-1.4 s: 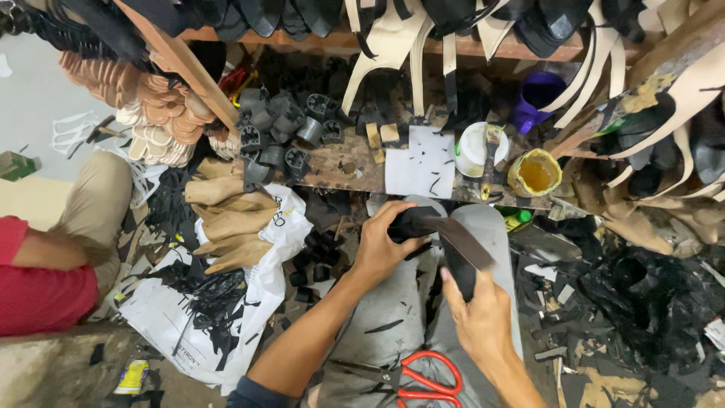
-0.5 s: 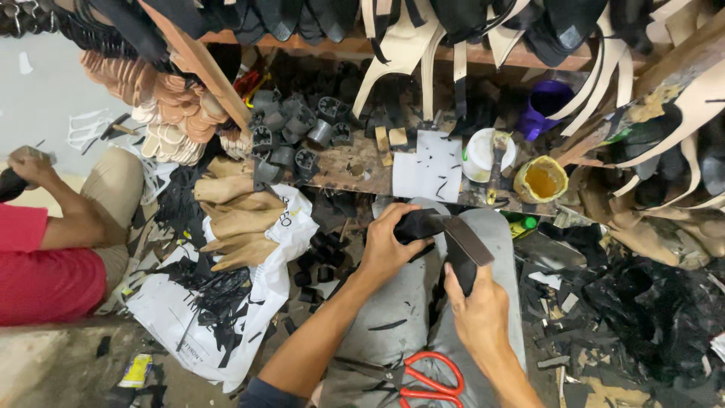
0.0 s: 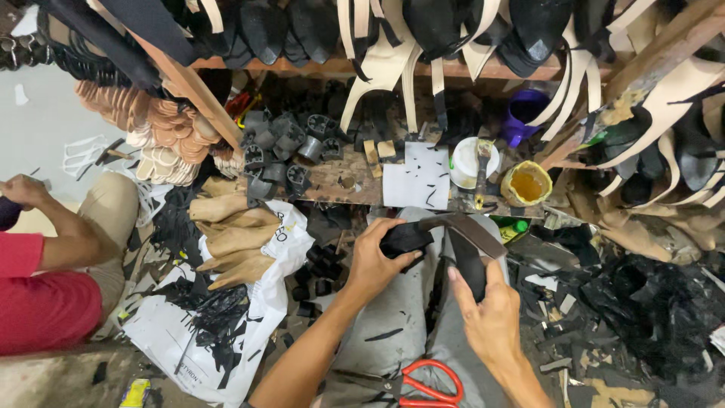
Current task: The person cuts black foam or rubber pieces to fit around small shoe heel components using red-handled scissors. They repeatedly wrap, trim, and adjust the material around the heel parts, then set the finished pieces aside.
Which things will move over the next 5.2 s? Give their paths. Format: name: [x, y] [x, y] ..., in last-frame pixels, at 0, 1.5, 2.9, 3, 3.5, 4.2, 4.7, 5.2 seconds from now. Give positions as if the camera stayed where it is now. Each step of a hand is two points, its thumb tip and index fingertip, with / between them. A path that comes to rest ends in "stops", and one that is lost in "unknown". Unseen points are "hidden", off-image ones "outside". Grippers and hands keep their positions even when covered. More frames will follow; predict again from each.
black fabric-wrapped shoe heel: [406, 239] [402, 245] [418, 254] [435, 267] [418, 279] [414, 294] [400, 262] [346, 238]
flat metal knife tool: [471, 237] [451, 256] [454, 386] stops
left hand: [417, 253]/[404, 221] [416, 257]/[402, 226] [427, 278]/[422, 230] [439, 292]/[439, 242] [434, 300]/[418, 265] [415, 304]/[421, 271] [381, 274]/[392, 245] [326, 233]/[352, 215]
right hand: [456, 271]/[474, 262] [435, 287]/[447, 277] [504, 335]/[501, 321] [499, 320]/[502, 296] [457, 298]/[457, 285] [457, 289]/[449, 275] [470, 288]/[468, 277] [412, 373]/[408, 362]

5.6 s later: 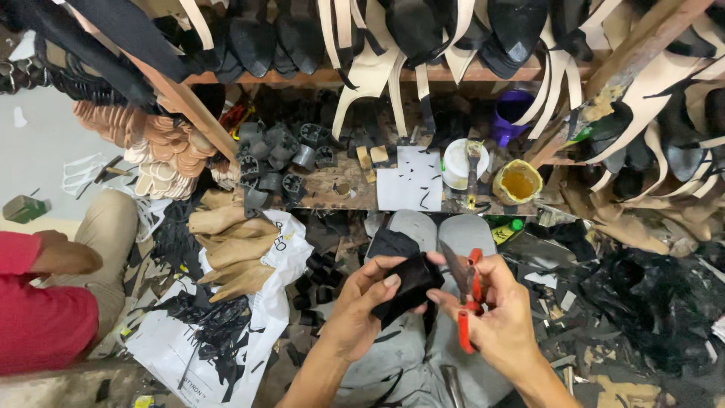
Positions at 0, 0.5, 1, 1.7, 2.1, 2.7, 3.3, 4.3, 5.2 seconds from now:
black fabric-wrapped shoe heel: [406, 288] [394, 268] [385, 265] [383, 258] [369, 267] [384, 267] [355, 267] [431, 294] [432, 273]
red-handled scissors: [467, 295] [472, 286] [443, 294] [445, 302] [457, 296] [439, 290] [426, 388] [419, 385] [419, 385]
left hand: [391, 278]/[404, 265] [377, 264]/[391, 245] [375, 266]/[379, 241] [392, 270]/[368, 244] [345, 260]/[376, 241] [360, 262]/[388, 268] [340, 271]/[353, 248] [433, 311]/[417, 279] [445, 302]/[417, 269]
right hand: [441, 300]/[469, 284] [444, 298]/[461, 284] [419, 313]/[461, 299] [420, 312]/[458, 306] [438, 311]/[455, 299] [415, 324]/[448, 273] [433, 397]/[424, 377] [450, 276]/[415, 266] [461, 264]/[427, 247]

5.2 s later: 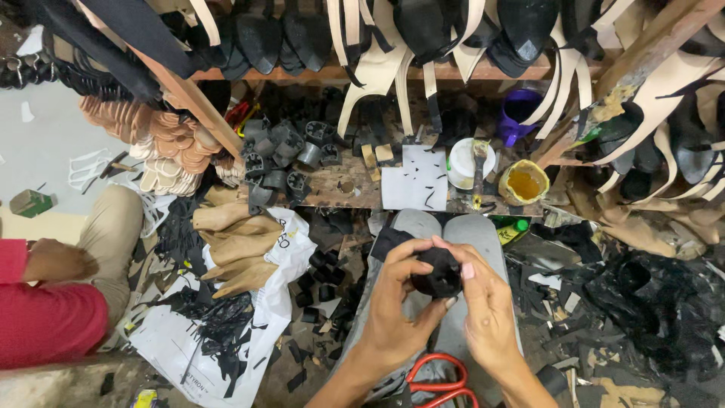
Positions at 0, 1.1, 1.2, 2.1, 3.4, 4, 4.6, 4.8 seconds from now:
black fabric-wrapped shoe heel: [437, 273] [436, 271] [436, 272] [390, 241] [406, 253] [415, 262] [408, 251] [380, 240]
red-handled scissors: [421, 385] [421, 385] [421, 385] [426, 386] [492, 249] [478, 271] [498, 266] [462, 303]
left hand: [450, 302]/[422, 268] [444, 289]/[431, 251] [444, 285]/[434, 248] [367, 242]/[394, 227] [403, 276]/[388, 249] [410, 273]/[395, 253] [383, 251]/[393, 235] [379, 256]/[359, 230]
right hand: [467, 264]/[432, 247] [451, 271]/[438, 242] [451, 264]/[439, 238] [448, 369]/[445, 358] [463, 253]/[488, 249] [441, 287]/[463, 254] [459, 282]/[473, 265] [445, 318]/[443, 306]

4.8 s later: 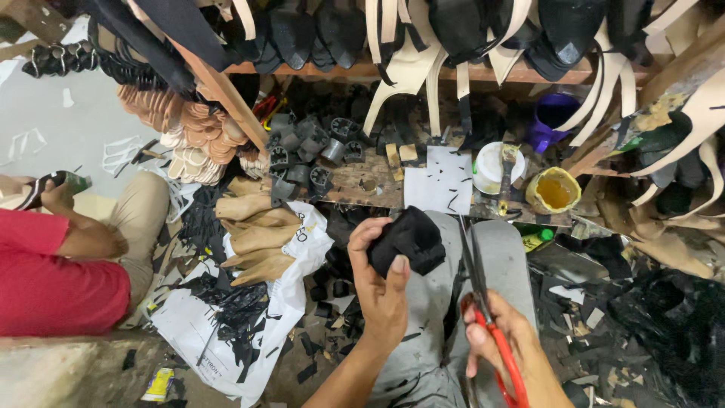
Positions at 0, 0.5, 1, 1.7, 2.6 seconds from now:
black fabric-wrapped shoe heel: [403, 241] [411, 258] [416, 273] [410, 256] [416, 249]
red-handled scissors: [485, 312] [460, 337] [470, 343] [461, 331] [465, 316]
left hand: [401, 257]/[382, 230] [434, 290]/[383, 262] [438, 298]/[386, 282] [412, 286]/[376, 244] [391, 256]/[389, 231]
right hand: [464, 324]/[462, 312] [438, 352]/[461, 336] [443, 357]/[472, 337] [436, 347]/[459, 318] [439, 323]/[467, 322]

